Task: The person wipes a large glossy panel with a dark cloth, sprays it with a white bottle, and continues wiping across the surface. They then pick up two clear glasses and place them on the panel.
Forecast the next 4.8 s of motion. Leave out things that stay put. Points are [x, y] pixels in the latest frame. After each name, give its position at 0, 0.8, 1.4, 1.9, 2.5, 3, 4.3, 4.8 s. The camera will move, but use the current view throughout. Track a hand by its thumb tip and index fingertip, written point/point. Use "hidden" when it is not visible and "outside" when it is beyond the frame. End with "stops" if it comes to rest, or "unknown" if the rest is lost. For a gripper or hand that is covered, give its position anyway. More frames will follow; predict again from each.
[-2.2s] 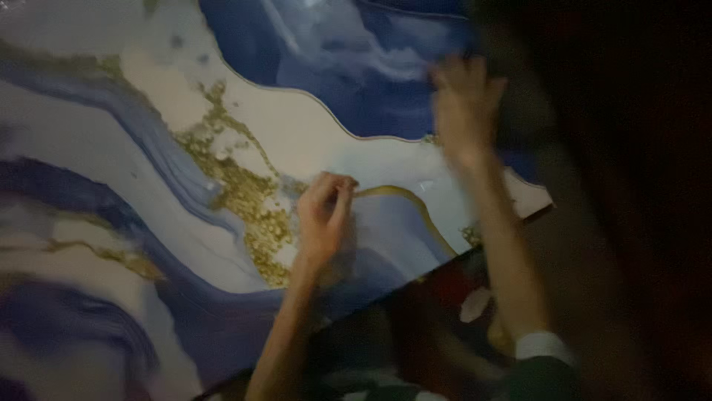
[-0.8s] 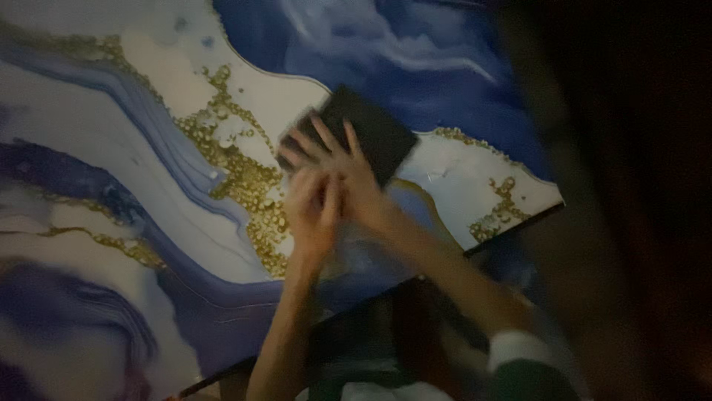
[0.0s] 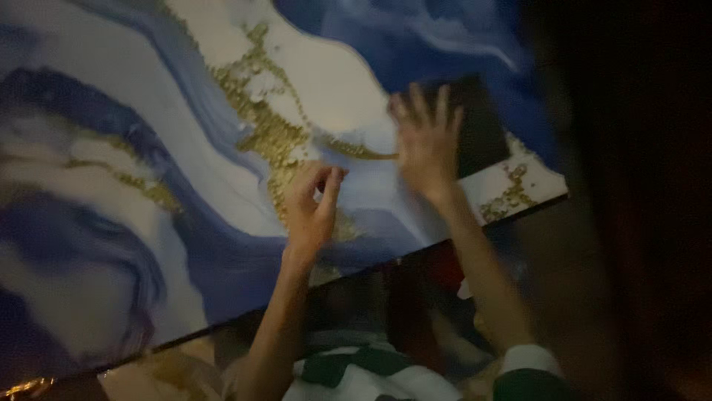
dark cleaning cloth: [456, 127] [260, 187] [265, 188] [199, 175] [91, 182] [87, 270] [73, 306] [354, 281]
left hand: [335, 170]/[339, 172] [207, 196]/[214, 193] [175, 219]/[187, 216] [112, 252]/[130, 250] [49, 311]/[54, 302] [29, 347]/[30, 339] outside [280, 322]/[298, 306]
right hand: [400, 133]/[399, 97] [229, 241]/[220, 224] [251, 222]/[228, 193] [178, 207]/[142, 183] [81, 220]/[53, 205] [88, 319]/[58, 305] [108, 377]/[46, 374] [316, 289]/[306, 262]

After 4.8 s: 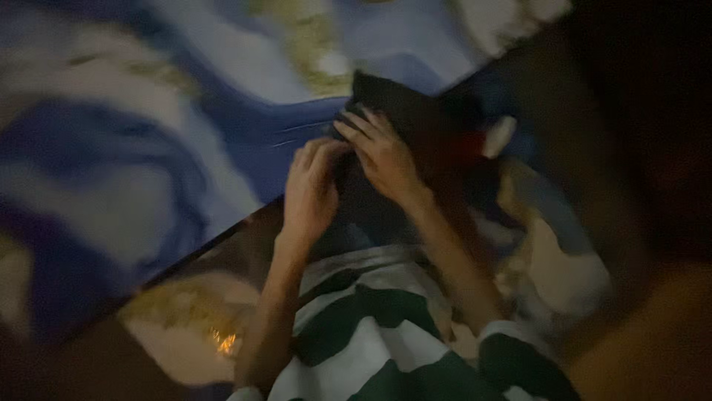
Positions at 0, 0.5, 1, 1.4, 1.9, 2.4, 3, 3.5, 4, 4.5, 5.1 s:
dark cleaning cloth: [389, 115] [471, 161] [453, 165] [445, 160] [380, 81] outside [118, 164] [50, 216] [42, 192] [17, 213] outside
red spray bottle with white trigger head: [481, 143] [481, 143] [476, 141] [523, 130] [408, 28] outside [191, 138] [160, 167] [118, 183] [93, 192] outside
left hand: [330, 172]/[345, 143] [445, 174]/[479, 134] [430, 178]/[455, 145] [431, 181]/[454, 121] [376, 77]/[373, 26] [285, 3]/outside [130, 184]/[87, 150] [58, 239]/[26, 200] [59, 217]/[23, 179] [46, 243]/outside outside
right hand: [353, 145]/[338, 120] [504, 146]/[512, 129] [473, 140]/[494, 131] [546, 130]/[573, 119] [402, 19]/outside outside [150, 134]/[120, 98] [106, 165]/[108, 130] [47, 195]/[56, 157] [6, 205]/[1, 167] outside

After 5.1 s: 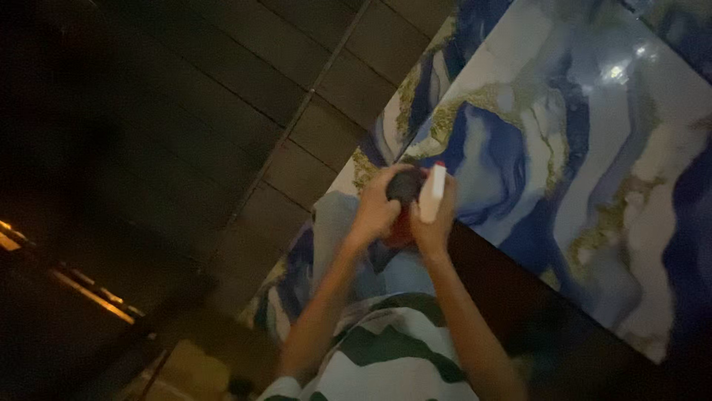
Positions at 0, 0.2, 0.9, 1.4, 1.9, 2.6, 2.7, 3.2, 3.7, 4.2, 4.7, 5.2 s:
dark cleaning cloth: [404, 187] [387, 160] outside outside outside outside outside outside outside outside outside outside
red spray bottle with white trigger head: [419, 209] [411, 191] [536, 23] outside outside outside outside outside outside outside outside outside
left hand: [392, 201]/[410, 167] [366, 190]/[386, 138] outside outside outside outside outside outside outside outside outside/[710, 134] outside/[700, 167]
right hand: [413, 198]/[429, 169] [403, 174]/[427, 141] outside outside unknown

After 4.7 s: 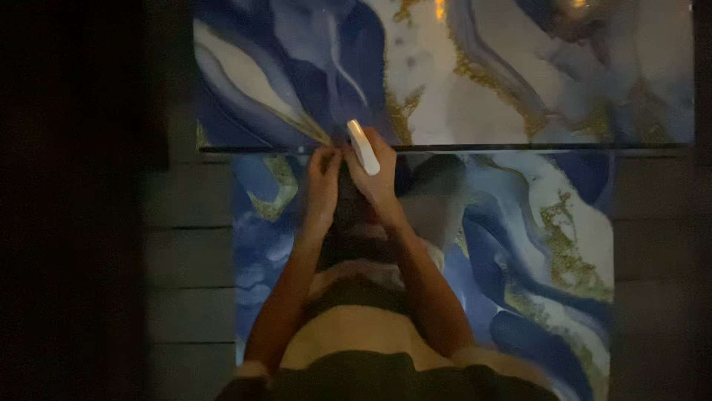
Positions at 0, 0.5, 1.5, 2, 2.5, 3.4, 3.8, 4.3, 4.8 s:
dark cleaning cloth: [347, 195] [321, 190] [457, 185] [518, 198] [558, 218] [523, 258] [514, 239] [499, 203] [430, 152]
red spray bottle with white trigger head: [364, 167] [321, 158] [466, 189] [516, 202] [553, 217] [516, 241] [508, 224] [527, 215] [527, 215]
left hand: [337, 148]/[341, 147] [287, 148]/[295, 145] [474, 157]/[468, 157] [547, 173]/[537, 172] [597, 202]/[584, 198] [554, 254]/[554, 245] [548, 224]/[543, 218] [522, 187]/[516, 173] [423, 154]/[420, 124]
right hand: [345, 139]/[351, 130] [294, 136]/[296, 117] [486, 155]/[484, 162] [566, 173]/[564, 176] [619, 196]/[610, 199] [554, 248]/[573, 245] [560, 231]/[569, 221] [526, 202]/[530, 195] [428, 158]/[445, 125]

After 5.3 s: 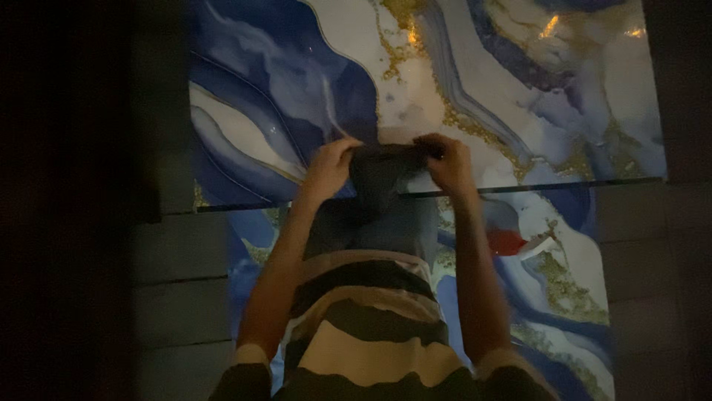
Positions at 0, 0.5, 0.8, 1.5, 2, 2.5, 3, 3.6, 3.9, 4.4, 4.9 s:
dark cleaning cloth: [388, 170] [404, 166] [409, 132] [421, 130] [426, 126] [426, 127] [424, 129] [431, 131] [428, 128] [425, 112] [353, 82]
left hand: [351, 151]/[361, 141] [376, 162]/[367, 138] [367, 109]/[368, 106] [374, 137]/[352, 120] [375, 141]/[365, 128] [374, 125]/[372, 122] [365, 142]/[356, 134] [412, 128]/[415, 129] [416, 159]/[416, 153] [385, 148]/[383, 147] [317, 141]/[320, 142]
right hand: [434, 154]/[421, 136] [439, 138]/[439, 127] [456, 119]/[451, 112] [423, 149]/[424, 141] [386, 162]/[388, 151] [389, 163]/[390, 158] [371, 170]/[372, 159] [436, 153]/[447, 137] [423, 162]/[433, 142] [392, 125]/[397, 92] [331, 103]/[325, 72]

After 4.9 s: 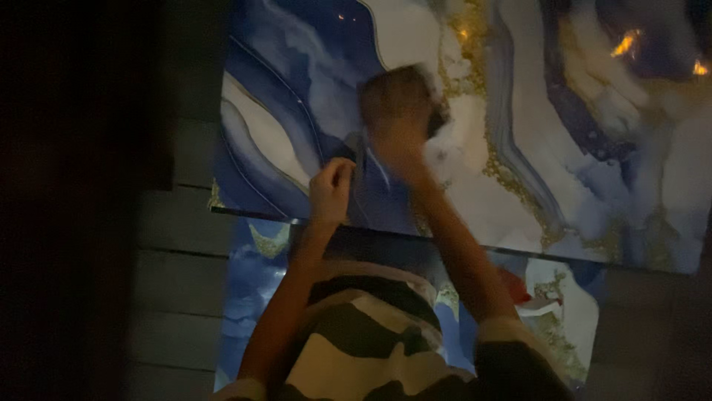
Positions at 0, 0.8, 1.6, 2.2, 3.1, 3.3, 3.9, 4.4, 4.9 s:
dark cleaning cloth: [400, 105] [357, 114] [299, 176] [285, 133] [337, 175] [425, 169] [445, 225] [480, 230] [545, 251]
left hand: [348, 163]/[351, 163] [273, 180]/[280, 180] [248, 182]/[257, 182] [263, 171]/[271, 173] [311, 168]/[317, 169] [342, 184]/[341, 181] [437, 224]/[438, 221] [519, 251]/[523, 250] [543, 247]/[541, 249]
right hand: [371, 121]/[373, 87] [335, 134]/[325, 104] [294, 209]/[280, 191] [282, 169]/[268, 144] [307, 204]/[308, 170] [391, 176]/[407, 148] [423, 229]/[447, 209] [460, 239]/[482, 220] [508, 252]/[539, 231]

